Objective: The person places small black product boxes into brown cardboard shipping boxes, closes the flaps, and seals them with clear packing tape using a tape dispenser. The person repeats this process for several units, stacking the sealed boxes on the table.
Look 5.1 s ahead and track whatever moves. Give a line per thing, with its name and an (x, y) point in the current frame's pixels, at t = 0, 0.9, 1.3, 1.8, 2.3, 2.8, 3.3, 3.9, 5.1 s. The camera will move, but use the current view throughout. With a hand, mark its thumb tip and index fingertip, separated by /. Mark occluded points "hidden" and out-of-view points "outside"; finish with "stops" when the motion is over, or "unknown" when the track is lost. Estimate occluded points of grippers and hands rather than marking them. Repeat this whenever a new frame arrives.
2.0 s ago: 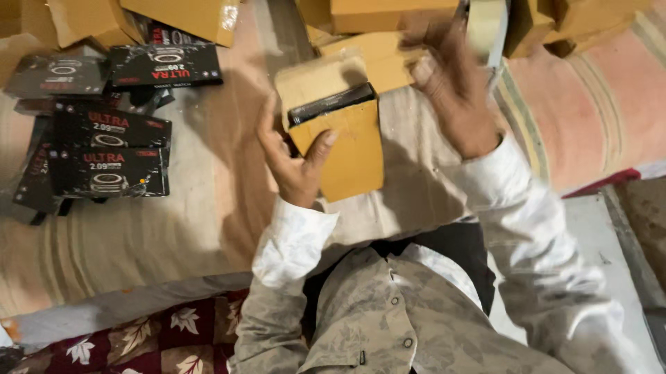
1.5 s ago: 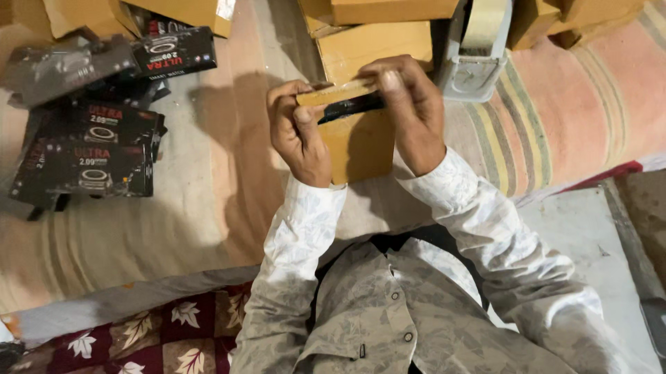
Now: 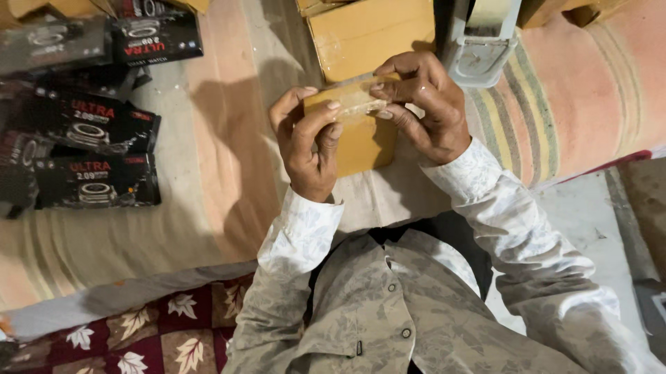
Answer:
brown cardboard shipping box: (354, 125) (370, 124) (357, 159) (343, 166) (349, 125) (362, 122) (364, 124) (358, 131) (322, 119)
strip of clear tape: hidden hidden hidden hidden hidden (465, 49) (456, 84) (437, 91) (402, 150)
left hand: (341, 121)/(333, 104) (370, 89)/(366, 70) (381, 112)/(368, 104) (385, 161)/(360, 120) (404, 140)/(417, 99) (400, 136)/(392, 119) (419, 135)/(426, 95) (418, 135)/(411, 92) (333, 124)/(290, 109)
right hand: (382, 109)/(382, 85) (394, 100)/(397, 66) (377, 131)/(386, 104) (484, 32)/(486, 50) (475, 25)/(474, 39) (476, 43)/(474, 68) (469, 73)/(468, 96) (455, 92)/(454, 103) (415, 131)/(405, 152)

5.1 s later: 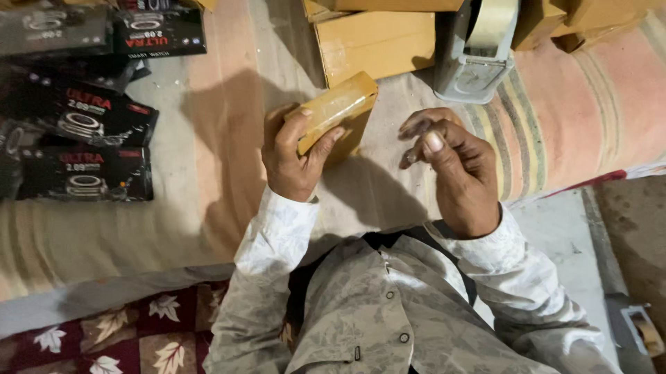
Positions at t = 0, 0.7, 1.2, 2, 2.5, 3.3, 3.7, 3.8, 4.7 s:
brown cardboard shipping box: (335, 119) (340, 117) (350, 123) (355, 111) (307, 123) (327, 139) (328, 149) (325, 146) (319, 143)
strip of clear tape: (416, 154) (368, 138) (353, 123) (349, 122) (282, 86) (273, 135) hidden hidden hidden
left hand: (344, 126)/(306, 107) (326, 119)/(319, 106) (349, 136)/(311, 102) (336, 138)/(342, 97) (297, 101)/(270, 89) (303, 137)/(270, 117) (321, 135)/(294, 116) (321, 130)/(297, 107) (337, 188)/(291, 140)
right hand: (431, 136)/(418, 156) (383, 124)/(378, 154) (369, 123)/(370, 147) (352, 133)/(351, 137) (358, 137)/(369, 136) (372, 121)/(383, 102) (342, 129)/(362, 121) (321, 135)/(338, 110) (321, 136)/(334, 102)

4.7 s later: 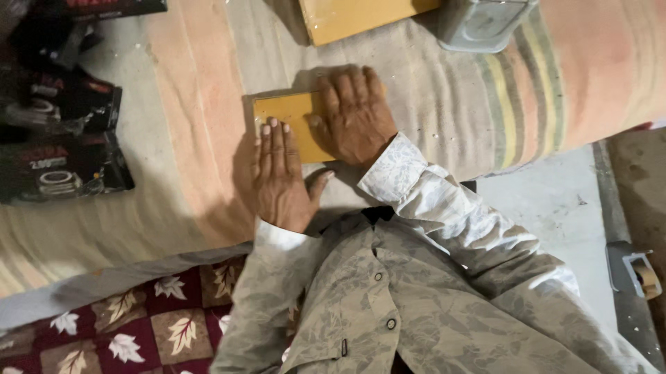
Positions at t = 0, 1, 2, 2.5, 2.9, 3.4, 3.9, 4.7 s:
brown cardboard shipping box: (312, 123) (325, 110) (315, 111) (320, 99) (333, 149) (328, 141) (350, 140) outside
left hand: (335, 172)/(281, 121) (312, 84)/(294, 84) (328, 133)/(295, 84) (303, 133)/(285, 95) (322, 121)/(311, 109) (329, 180)/(284, 118) (337, 179)/(322, 107) (288, 153)/(282, 136)
right hand: (313, 115)/(326, 75) (327, 80)/(339, 66) (321, 134)/(322, 81) (343, 120)/(341, 79) (314, 104)/(325, 97) (348, 175)/(344, 102) (365, 171)/(366, 92) outside

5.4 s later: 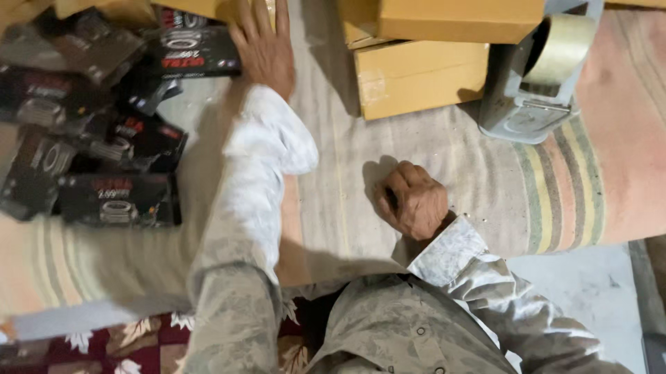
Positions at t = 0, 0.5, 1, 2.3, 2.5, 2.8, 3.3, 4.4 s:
brown cardboard shipping box: (213, 8) (206, 1) (362, 133) (390, 200) (397, 193) (386, 199) (382, 193) (375, 196)
black smartwatch box: (189, 52) (189, 52) (189, 52) (189, 52) (189, 52) (199, 63) (204, 96) (392, 215)
left hand: (279, 41)/outside (250, 21)/outside (352, 209)/(364, 70) (331, 210)/(344, 168) (324, 198)/(346, 166) (216, 83)/(213, 85) (217, 124)/(217, 104) (385, 209)/(349, 178)
right hand: (380, 191)/(387, 183) (377, 187)/(387, 179) (385, 177)/(388, 172) (440, 171)/(432, 162) (452, 178)/(432, 168) (444, 190)/(422, 174) (442, 173)/(413, 167) (442, 159)/(400, 154)

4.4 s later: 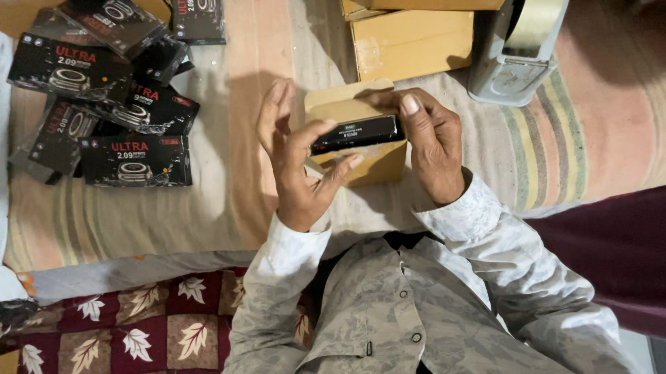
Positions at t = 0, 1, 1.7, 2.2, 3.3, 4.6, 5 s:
brown cardboard shipping box: (359, 148) (370, 148) (368, 147) (370, 145) (303, 146) (303, 146) (309, 135)
strip of clear tape: hidden hidden hidden hidden hidden (492, 98) (455, 147)
left hand: (364, 152)/(326, 117) (314, 138)/(333, 125) (323, 135)/(336, 113) (355, 152)/(345, 132) (469, 116)/(483, 81) (490, 89)/(477, 104) (348, 132)/(334, 74)
right hand: (411, 97)/(377, 101) (400, 120)/(384, 93) (413, 106)/(383, 109) (406, 139)/(396, 122) (517, 36)/(550, 8) (489, 101)/(489, 102) (469, 146)/(473, 125)

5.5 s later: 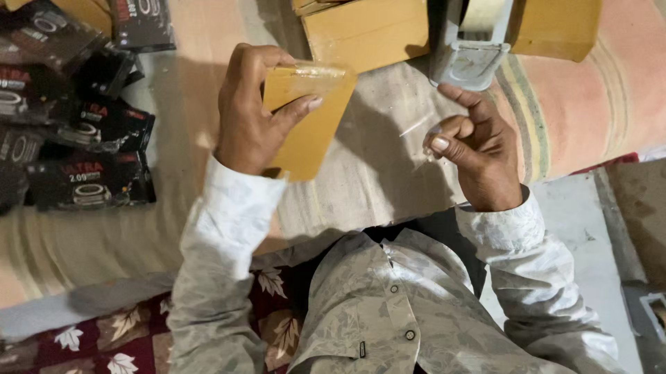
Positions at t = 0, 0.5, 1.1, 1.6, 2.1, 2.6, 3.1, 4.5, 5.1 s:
brown cardboard shipping box: (304, 119) (320, 143) (329, 154) (298, 157) (287, 152) (265, 175) (294, 153) hidden hidden
black smartwatch box: (29, 93) (29, 93) (29, 93) (29, 93) (29, 93) hidden hidden (48, 87) (18, 92)
strip of clear tape: (418, 135) (333, 146) (332, 173) (295, 154) hidden hidden hidden hidden hidden
left hand: (317, 100)/(283, 69) (332, 154)/(296, 150) (324, 188)/(313, 142) (296, 186)/(274, 131) (296, 132)/(249, 123) (227, 118)/(206, 135) (218, 109)/(229, 116) (158, 89)/(133, 75) (90, 31)/(46, 1)
right hand: (437, 141)/(448, 92) (346, 133)/(359, 72) (338, 160)/(362, 89) (325, 168)/(333, 112) (306, 156)/(300, 136) (290, 161)/(295, 151) (348, 165)/(357, 119) (344, 166)/(343, 157) (345, 171)/(342, 157)

